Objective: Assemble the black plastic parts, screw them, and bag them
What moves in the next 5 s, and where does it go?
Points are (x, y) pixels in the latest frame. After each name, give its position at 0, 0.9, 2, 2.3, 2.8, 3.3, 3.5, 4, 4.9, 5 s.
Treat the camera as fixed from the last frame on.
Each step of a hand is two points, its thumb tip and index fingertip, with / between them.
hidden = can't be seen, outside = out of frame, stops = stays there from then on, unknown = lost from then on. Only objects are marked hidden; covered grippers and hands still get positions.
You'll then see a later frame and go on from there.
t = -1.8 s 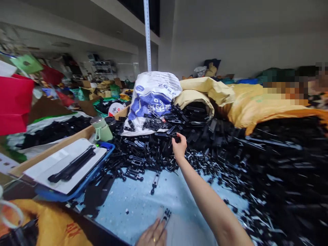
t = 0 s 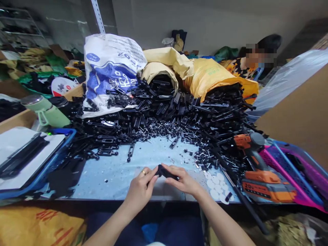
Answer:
short black plastic link: (155, 174) (154, 188) (152, 186) (152, 185) (152, 185) (152, 185) (152, 186) (156, 193) hidden hidden
wide black plastic bar: (168, 174) (161, 173) (151, 179) (159, 177) (159, 177) (158, 177) (159, 177) (164, 178) (156, 158) (156, 154)
long forked black plastic arm: hidden hidden (178, 188) (182, 189) (183, 191) (183, 191) (176, 192) (180, 192) (156, 162) (156, 157)
left hand: (157, 178)/(160, 167) (152, 174)/(159, 170) (171, 195)/(165, 180) (165, 157)/(164, 150) (146, 144)/(148, 144) (144, 168)/(145, 169) (147, 173)/(149, 169) (162, 185)/(163, 174) (162, 163)/(157, 154) (161, 159)/(156, 151)
right hand: (166, 181)/(161, 165) (221, 158)/(222, 156) (177, 189)/(182, 184) (180, 190)/(182, 184) (185, 151)/(182, 150) (176, 175)/(174, 176) (175, 181)/(170, 178) (177, 192)/(178, 179) (174, 133)/(176, 131) (177, 129)/(179, 126)

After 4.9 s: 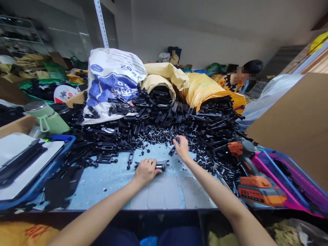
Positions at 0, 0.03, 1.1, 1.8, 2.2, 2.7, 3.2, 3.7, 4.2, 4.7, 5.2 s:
wide black plastic bar: (156, 165) (156, 161) (151, 153) stops
short black plastic link: hidden hidden (133, 165) (149, 177) (150, 175) (145, 182) (148, 200) (148, 203) (148, 198) (149, 192) (149, 192)
wide black plastic bar: (177, 141) (179, 137) (170, 162) (162, 181) (161, 181) (155, 183) (153, 180) (148, 184) (145, 187) (155, 182) (155, 182)
long forked black plastic arm: hidden hidden hidden hidden hidden hidden hidden (170, 194) (164, 194) (170, 188) (181, 190)
left hand: (162, 170)/(156, 161) (162, 166)/(155, 159) (138, 166)/(136, 160) (152, 177)/(153, 167) (150, 176)/(150, 165) (148, 181)/(148, 169) (148, 183)/(154, 176) (159, 185)/(164, 178) (165, 198)/(161, 183) (163, 162)/(162, 154) (153, 143)/(154, 142)
right hand: (173, 141)/(175, 138) (175, 136)/(178, 134) (169, 168)/(167, 160) (162, 170)/(156, 163) (160, 177)/(156, 164) (169, 155)/(166, 148) (207, 145)/(207, 142) (174, 198)/(175, 190) (169, 196)/(172, 191) (173, 193)/(176, 189) (190, 163)/(185, 162)

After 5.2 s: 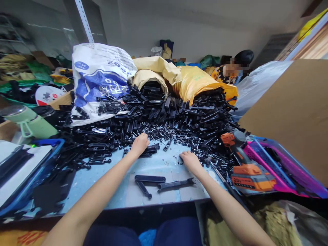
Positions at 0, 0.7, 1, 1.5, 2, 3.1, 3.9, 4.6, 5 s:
wide black plastic bar: (150, 179) (150, 179) (152, 179) (150, 181) (151, 180) (162, 216) (144, 154) (145, 157) (145, 157)
long forked black plastic arm: (176, 184) (176, 184) (176, 184) (172, 187) (172, 187) (179, 214) (145, 157) hidden hidden
short black plastic link: (124, 158) (124, 158) (124, 158) (124, 158) (124, 158) (124, 158) (124, 158) (125, 159) (149, 176)
wide black plastic bar: hidden hidden hidden hidden hidden hidden hidden (162, 165) (161, 175)
left hand: (146, 141)/(147, 140) (134, 176)/(138, 172) (136, 180)/(139, 173) (133, 183)/(141, 175) (134, 182)/(142, 174) (148, 214)/(156, 216) (140, 153)/(137, 148) (125, 162)/(124, 157) (147, 177)/(149, 167)
right hand: (184, 157)/(180, 157) (188, 158)/(185, 159) (176, 163)/(174, 161) (166, 179)/(161, 177) (167, 185)/(161, 178) (175, 209)/(173, 214) (168, 125)/(171, 121) (162, 172)/(162, 163) (159, 169)/(155, 159)

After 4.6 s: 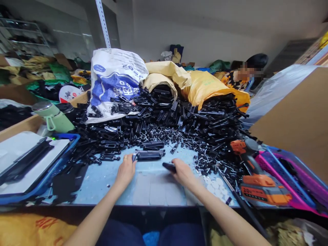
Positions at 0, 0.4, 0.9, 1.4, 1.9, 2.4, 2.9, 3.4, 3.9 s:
short black plastic link: (134, 158) (157, 177) (159, 177) (157, 175) (153, 171) (155, 197) hidden hidden hidden
wide black plastic bar: (170, 167) (168, 177) (170, 175) (167, 174) (159, 172) (160, 182) (153, 182) (152, 184) (151, 185)
left hand: (134, 160)/(133, 155) (156, 177)/(157, 167) (155, 183)/(159, 170) (156, 180)/(157, 167) (154, 176)/(153, 166) (154, 180)/(163, 176) (161, 184)/(168, 177) (171, 205)/(168, 183) (170, 202)/(166, 182)
right hand: (169, 174)/(169, 165) (167, 170)/(163, 161) (168, 180)/(163, 165) (163, 181)/(161, 164) (160, 178)/(159, 163) (215, 145)/(213, 148) (178, 198)/(181, 188) (175, 200)/(178, 196) (174, 198)/(176, 195)

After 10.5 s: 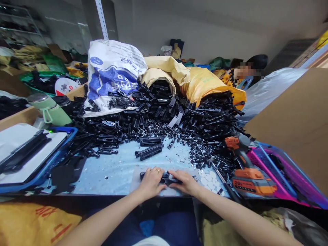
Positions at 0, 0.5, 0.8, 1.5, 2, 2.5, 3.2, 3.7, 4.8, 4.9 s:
wide black plastic bar: (150, 152) (150, 152) (150, 152) (145, 148) (150, 145) stops
wide black plastic bar: (156, 176) (161, 175) (167, 207) (152, 170) (148, 154) stops
long forked black plastic arm: (175, 180) (174, 180) (186, 207) (155, 174) hidden hidden hidden hidden hidden hidden
short black plastic link: hidden hidden hidden hidden (109, 124) (110, 124) (151, 160) (155, 165) (150, 191) (149, 192)
wide black plastic bar: hidden hidden hidden hidden hidden (162, 162) (164, 172) (166, 165) (159, 175) (157, 175)
left hand: (166, 186)/(165, 174) (161, 180)/(158, 174) (156, 202)/(163, 212) (151, 175)/(156, 165) (121, 129)/(121, 127) (119, 132)/(119, 126) (150, 165)/(153, 156) (155, 168)/(158, 158) (153, 174)/(159, 170) (152, 175)/(158, 170)
right hand: (171, 186)/(168, 173) (172, 185)/(176, 175) (185, 202)/(175, 206) (146, 144)/(147, 141) (169, 125)/(166, 120) (162, 165)/(159, 153) (162, 172)/(158, 159) (164, 168)/(159, 156) (209, 140)/(208, 141) (210, 140)/(208, 142)

